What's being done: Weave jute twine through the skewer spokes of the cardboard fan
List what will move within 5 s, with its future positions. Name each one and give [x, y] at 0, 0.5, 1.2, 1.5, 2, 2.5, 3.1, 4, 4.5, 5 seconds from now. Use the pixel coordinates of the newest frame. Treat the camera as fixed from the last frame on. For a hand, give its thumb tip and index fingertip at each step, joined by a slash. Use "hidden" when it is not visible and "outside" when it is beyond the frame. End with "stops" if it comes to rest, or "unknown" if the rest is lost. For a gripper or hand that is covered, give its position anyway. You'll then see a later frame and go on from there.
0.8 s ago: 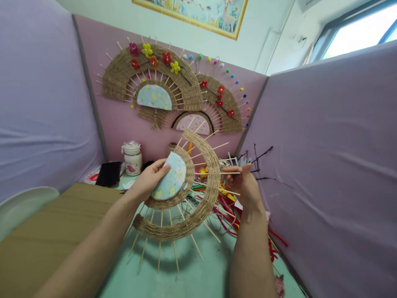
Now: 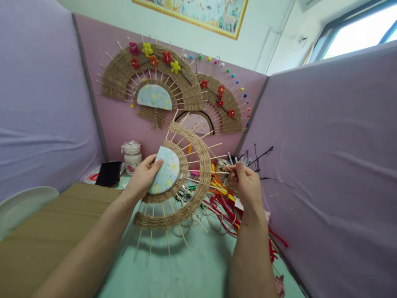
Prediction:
woven cardboard fan with skewer spokes: [176, 176] [174, 170] [180, 175] [175, 171] [162, 158] [171, 168] [169, 165] [156, 157] [165, 161] [163, 160]
jute twine: [223, 163] [222, 160] [216, 166] [214, 160] [207, 158] [204, 170] [204, 167] [201, 162] [200, 175] [196, 170]
left hand: [165, 159]/[164, 155] [159, 155]/[158, 151] [164, 159]/[163, 157] [158, 156]/[157, 154] [141, 151]/[140, 150] [152, 159]/[155, 158] [148, 159]/[152, 157] [135, 157]/[137, 151] [144, 160]/[146, 153] [144, 160]/[145, 153]
right hand: [237, 162]/[226, 169] [228, 165]/[225, 170] [217, 167]/[213, 169] [218, 168]/[215, 171] [216, 167]/[211, 168] [201, 172]/[197, 174] [206, 171]/[202, 170] [207, 170]/[204, 173] [198, 176]/[195, 177] [197, 170]/[191, 173]

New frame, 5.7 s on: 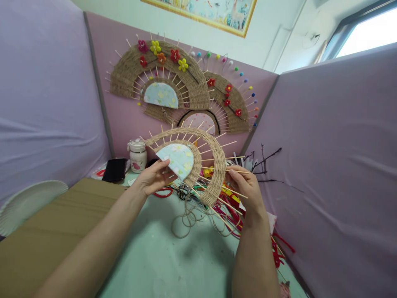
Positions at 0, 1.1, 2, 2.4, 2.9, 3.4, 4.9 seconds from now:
woven cardboard fan with skewer spokes: [185, 157] [156, 144] [151, 145] [148, 143] [142, 141] [148, 144] [160, 150]
jute twine: [226, 168] [216, 164] [210, 169] [210, 165] [209, 164] [199, 171] [209, 170]
left hand: [171, 162]/[170, 158] [169, 166]/[173, 150] [165, 159]/[164, 144] [164, 158]/[162, 144] [163, 157]/[158, 142] [160, 156]/[161, 144] [162, 163]/[167, 149]
right hand: [228, 170]/[224, 171] [221, 174]/[216, 169] [211, 174]/[208, 172] [215, 174]/[211, 170] [214, 170]/[209, 172] [202, 172]/[198, 174] [209, 169]/[210, 175]

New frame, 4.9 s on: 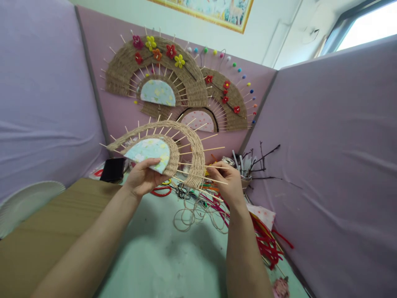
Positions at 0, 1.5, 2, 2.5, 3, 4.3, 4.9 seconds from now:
woven cardboard fan with skewer spokes: [158, 149] [154, 151] [163, 152] [157, 149] [169, 160] [167, 172] [171, 176]
jute twine: [207, 168] [197, 169] [211, 166] [212, 165] [212, 167] [215, 178] [213, 173]
left hand: [159, 162]/[164, 148] [156, 156]/[159, 146] [161, 161]/[166, 149] [155, 164]/[160, 147] [158, 170]/[164, 148] [148, 186]/[162, 170] [146, 190]/[162, 179]
right hand: [206, 167]/[208, 173] [198, 170]/[196, 155] [213, 163]/[210, 168] [220, 167]/[222, 172] [215, 166]/[214, 170] [217, 177]/[221, 181] [211, 174]/[214, 176]

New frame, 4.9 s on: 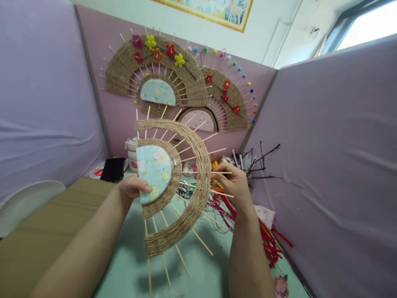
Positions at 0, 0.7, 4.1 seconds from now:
woven cardboard fan with skewer spokes: [171, 175] [174, 169] [174, 160]
left hand: [146, 189]/[162, 179] [162, 169]/[164, 162] [157, 154]/[165, 150]

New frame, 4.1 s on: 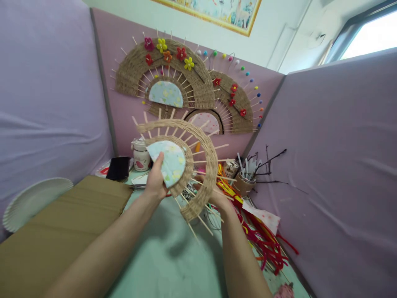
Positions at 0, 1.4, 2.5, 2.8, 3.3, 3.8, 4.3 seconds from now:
woven cardboard fan with skewer spokes: [181, 161] [176, 159] [187, 169] [191, 172] [191, 171] [198, 180] [201, 182]
jute twine: hidden [216, 171] [226, 166] [221, 177] [226, 170] [229, 167] [235, 165]
left hand: [165, 155]/[172, 151] [168, 157]/[168, 151] [179, 167]/[179, 162] [183, 172]/[182, 168] [181, 171]/[181, 168] [192, 179]/[191, 174] [194, 183]/[194, 178]

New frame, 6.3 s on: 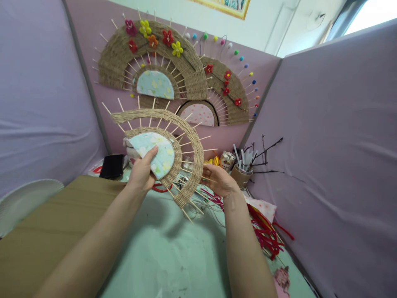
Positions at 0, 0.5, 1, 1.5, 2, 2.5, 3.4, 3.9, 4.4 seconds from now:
woven cardboard fan with skewer spokes: [166, 151] [168, 151] [157, 145] [153, 144] [150, 142] [137, 138] [131, 137] [126, 133] [119, 132]
jute twine: [203, 175] [205, 179] [196, 205] [194, 207] [192, 206] [191, 205] stops
left hand: [158, 148]/[156, 141] [158, 148]/[157, 141] [153, 146]/[149, 139] [149, 145]/[143, 138] [148, 144]/[141, 137] [136, 141]/[128, 134] [131, 141]/[125, 136] [127, 140]/[121, 137] [121, 140]/[116, 137]
right hand: [204, 165]/[201, 166] [205, 164]/[206, 167] [198, 166]/[199, 168] [198, 164]/[202, 164] [188, 175]/[192, 176] [186, 176]/[188, 175] [183, 173]/[184, 171] [184, 171]/[186, 168] [177, 170]/[180, 173]

